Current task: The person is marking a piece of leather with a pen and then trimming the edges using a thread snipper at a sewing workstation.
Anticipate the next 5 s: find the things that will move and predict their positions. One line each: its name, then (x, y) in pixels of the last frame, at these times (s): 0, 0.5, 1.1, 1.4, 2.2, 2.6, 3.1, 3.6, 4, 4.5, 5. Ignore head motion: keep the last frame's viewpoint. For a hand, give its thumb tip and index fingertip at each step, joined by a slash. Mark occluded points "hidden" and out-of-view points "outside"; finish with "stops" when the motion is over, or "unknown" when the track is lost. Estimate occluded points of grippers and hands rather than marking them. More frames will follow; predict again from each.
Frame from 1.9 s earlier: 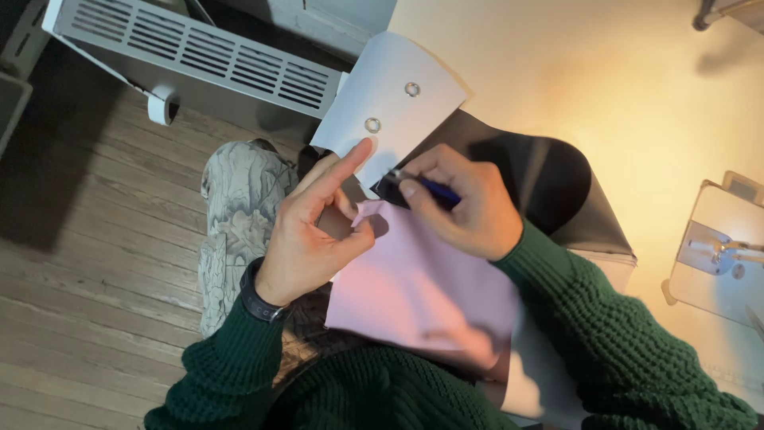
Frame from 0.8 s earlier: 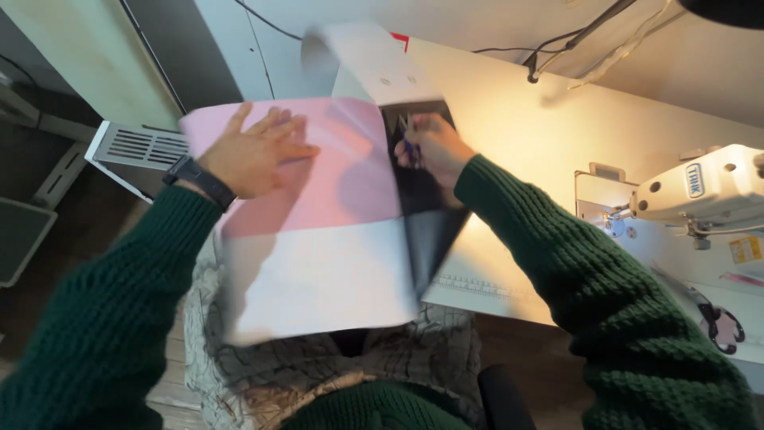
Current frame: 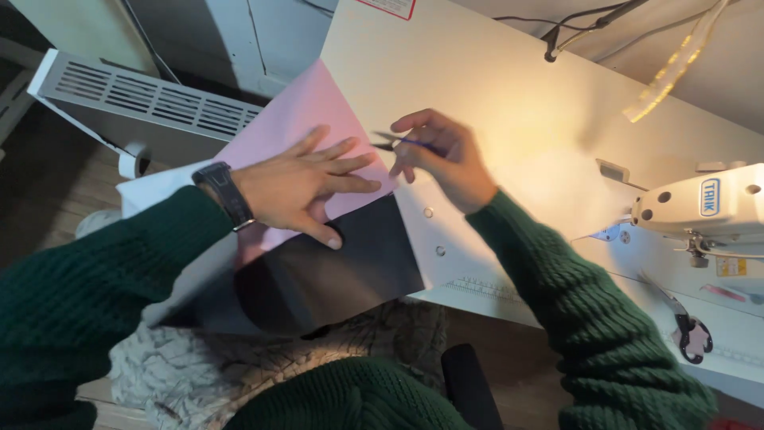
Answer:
pink, black and white stitched leather piece: (328, 239) (321, 239) (329, 263) (331, 269) (333, 260) stops
blue thread snipper: (408, 143) (388, 165) (384, 210) (374, 207) (371, 225) (376, 218) (378, 218) (374, 222) stops
left hand: (341, 253)/(375, 186) (343, 222)/(339, 163) (363, 250)/(347, 176) (367, 253)/(343, 171) (376, 264)/(328, 187) (377, 262)/(326, 185) (377, 261)/(325, 182) stops
right hand: (400, 153)/(398, 127) (377, 174)/(375, 151) (384, 222)/(379, 207) (372, 219)/(374, 203) (362, 234)/(371, 230) (364, 230)/(374, 230) (364, 232)/(373, 233) (363, 236)/(373, 230) (365, 231)/(374, 226) (366, 237)/(372, 230) (361, 235)/(372, 234)

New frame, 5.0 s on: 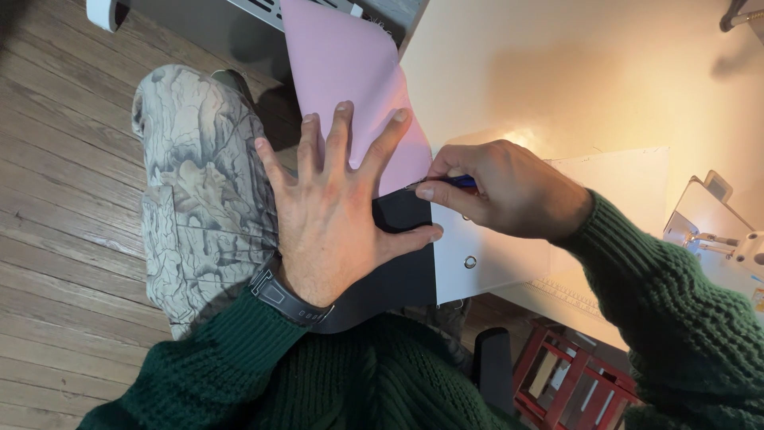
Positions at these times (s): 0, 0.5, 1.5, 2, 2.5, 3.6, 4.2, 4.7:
pink, black and white stitched leather piece: (388, 217) (388, 218) (397, 195) (378, 227) (371, 231) stops
blue thread snipper: (446, 183) (456, 184) (524, 200) (476, 194) (460, 178) (462, 187) (461, 182) (446, 179)
left hand: (440, 231)/(400, 110) (437, 240)/(400, 109) (443, 170)/(468, 111) (418, 208)/(455, 116) (425, 215)/(457, 115) (426, 222)/(459, 104) stops
right hand: (428, 197)/(439, 197) (441, 197)/(428, 177) (504, 205)/(517, 181) (465, 201)/(466, 194) (456, 185)/(461, 180) (452, 196)/(464, 186) (450, 183)/(463, 182) (444, 185)/(450, 171)

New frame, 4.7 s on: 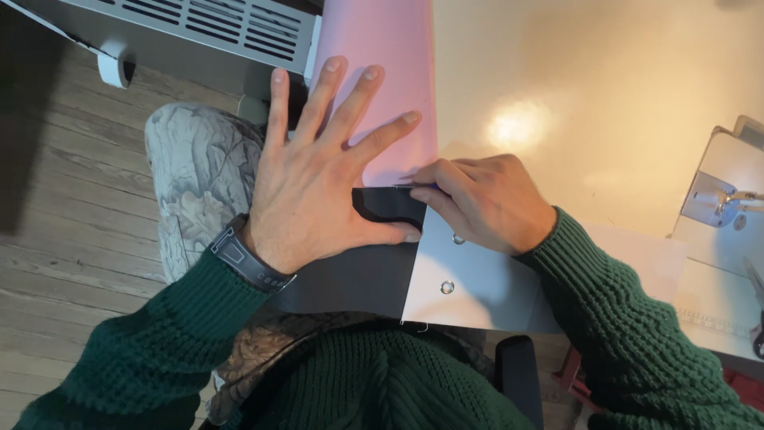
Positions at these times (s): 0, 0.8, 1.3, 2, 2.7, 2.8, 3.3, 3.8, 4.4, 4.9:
pink, black and white stitched leather piece: (356, 251) (352, 252) (351, 254) (341, 244) (344, 242) stops
blue thread snipper: (423, 186) (421, 186) (428, 195) (413, 182) (403, 189) (402, 189) (408, 180) (409, 180) (401, 182) (399, 180)
left hand: (407, 233)/(415, 115) (409, 234)/(412, 110) (407, 220)/(418, 148) (364, 223)/(382, 140) (368, 220)/(384, 139) (368, 220)/(386, 138) (370, 221)/(385, 131) (376, 221)/(388, 127) (377, 223)/(387, 125) (378, 223)/(385, 120)
right hand: (422, 192)/(423, 178) (415, 189)/(419, 180) (421, 200)/(431, 186) (412, 189)/(410, 183) (410, 187)/(409, 181) (412, 191)/(409, 184) (410, 185)/(412, 180) (410, 185)/(411, 181) (403, 188)/(407, 179) (402, 185)/(405, 177)

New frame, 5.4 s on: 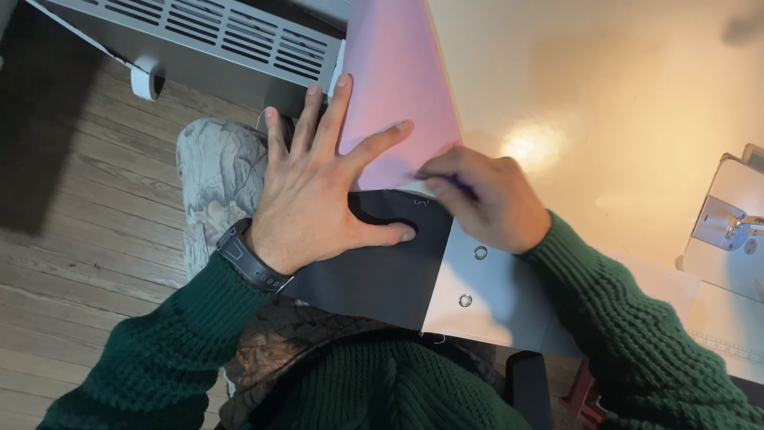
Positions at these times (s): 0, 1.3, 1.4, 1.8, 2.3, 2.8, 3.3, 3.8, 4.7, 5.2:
pink, black and white stitched leather piece: (372, 251) (375, 253) (376, 253) (377, 252) (373, 251) (370, 247) (334, 212) (317, 175) (422, 142) (504, 169)
blue thread snipper: (449, 182) (401, 191) (401, 189) (399, 183) (391, 183) (404, 177) (420, 272) (439, 270) (463, 298) (557, 329)
left hand: (398, 233)/(406, 125) (405, 239)/(399, 114) (405, 238)/(400, 111) (405, 238)/(396, 108) (408, 239)/(386, 105) (380, 223)/(363, 144) (285, 175)/(280, 172) (144, 114)/(55, 30) (326, 144)/(296, 55) (427, 159)/(411, 73)
right hand: (434, 187)/(431, 174) (414, 186)/(433, 201) (416, 183)/(418, 194) (415, 176)/(436, 200) (406, 179)/(428, 198) (419, 174)/(429, 198) (441, 275)/(432, 277) (454, 276)/(419, 244) (468, 303)/(466, 267) (578, 345)/(535, 293)

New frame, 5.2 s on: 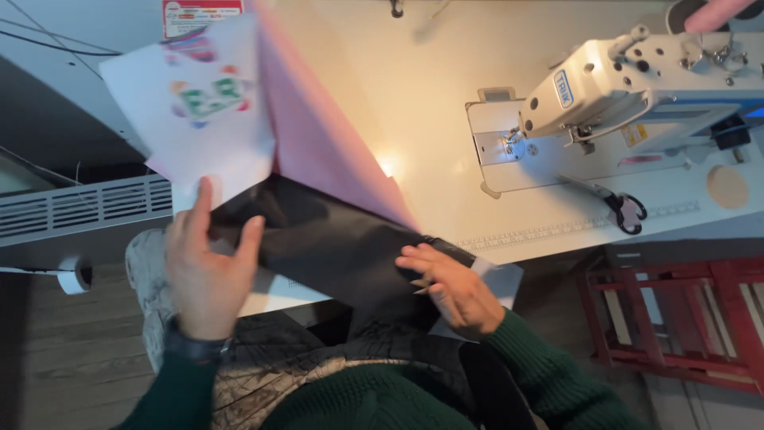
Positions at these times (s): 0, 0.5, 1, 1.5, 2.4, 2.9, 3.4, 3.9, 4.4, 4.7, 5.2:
pink, black and white stitched leather piece: (310, 203) (333, 242) (350, 256) (341, 267) (347, 258) (350, 257) (349, 259) (350, 257) (321, 273) (321, 285) (315, 271)
blue thread snipper: (424, 287) (427, 294) (406, 265) (403, 244) (398, 212) (407, 210) (411, 210) (410, 216) (404, 220) (407, 221) (394, 183)
left hand: (262, 223)/(207, 182) (410, 225)/(404, 210) (356, 222)/(358, 221) (359, 237)/(351, 225) (362, 241)/(360, 207) (365, 241)/(360, 210) (365, 242)/(361, 208) (353, 239)/(339, 200) (339, 176)/(322, 158) (371, 206)/(353, 197) (338, 212)/(329, 216)
right hand: (433, 289)/(404, 270) (439, 295)/(430, 289) (411, 270)/(416, 259) (385, 193)/(375, 182) (388, 214)/(404, 227) (386, 219)/(399, 227) (391, 220)/(405, 226) (398, 222)/(398, 203) (389, 228)/(389, 209) (404, 211)/(402, 196) (403, 175)/(387, 179)

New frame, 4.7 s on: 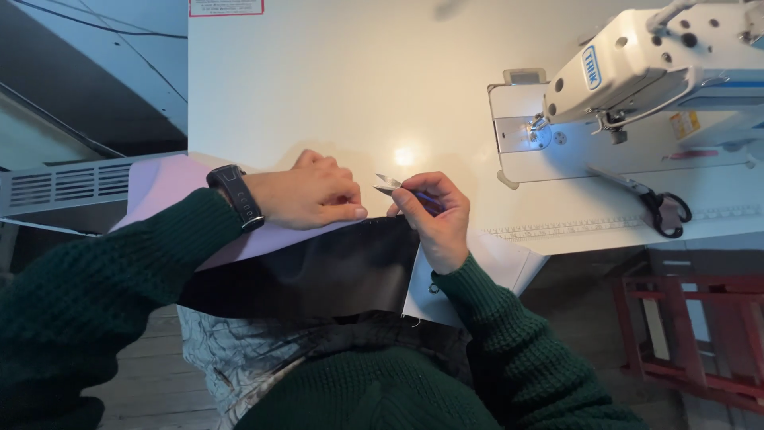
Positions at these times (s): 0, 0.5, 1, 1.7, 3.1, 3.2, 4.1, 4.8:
pink, black and white stitched leather piece: (316, 251) (311, 236) (308, 221) (297, 221) (292, 226) (291, 226) (279, 221) (256, 223)
blue thread snipper: (408, 192) (397, 152) (370, 171) (362, 176) (353, 173) (352, 173) (353, 166) (329, 167)
left hand: (371, 174)/(354, 165) (337, 178)/(330, 183) (324, 164)/(309, 175) (312, 157)/(301, 165) (307, 150)/(291, 153) (304, 148)/(290, 152) (266, 126)/(257, 129) (260, 122)/(252, 137)
right hand: (405, 181)/(404, 166) (406, 143)/(391, 149) (360, 167)/(359, 177) (349, 181)/(356, 172) (341, 171)/(345, 172) (339, 173)/(344, 175) (347, 160)/(346, 165) (323, 164)/(318, 171)

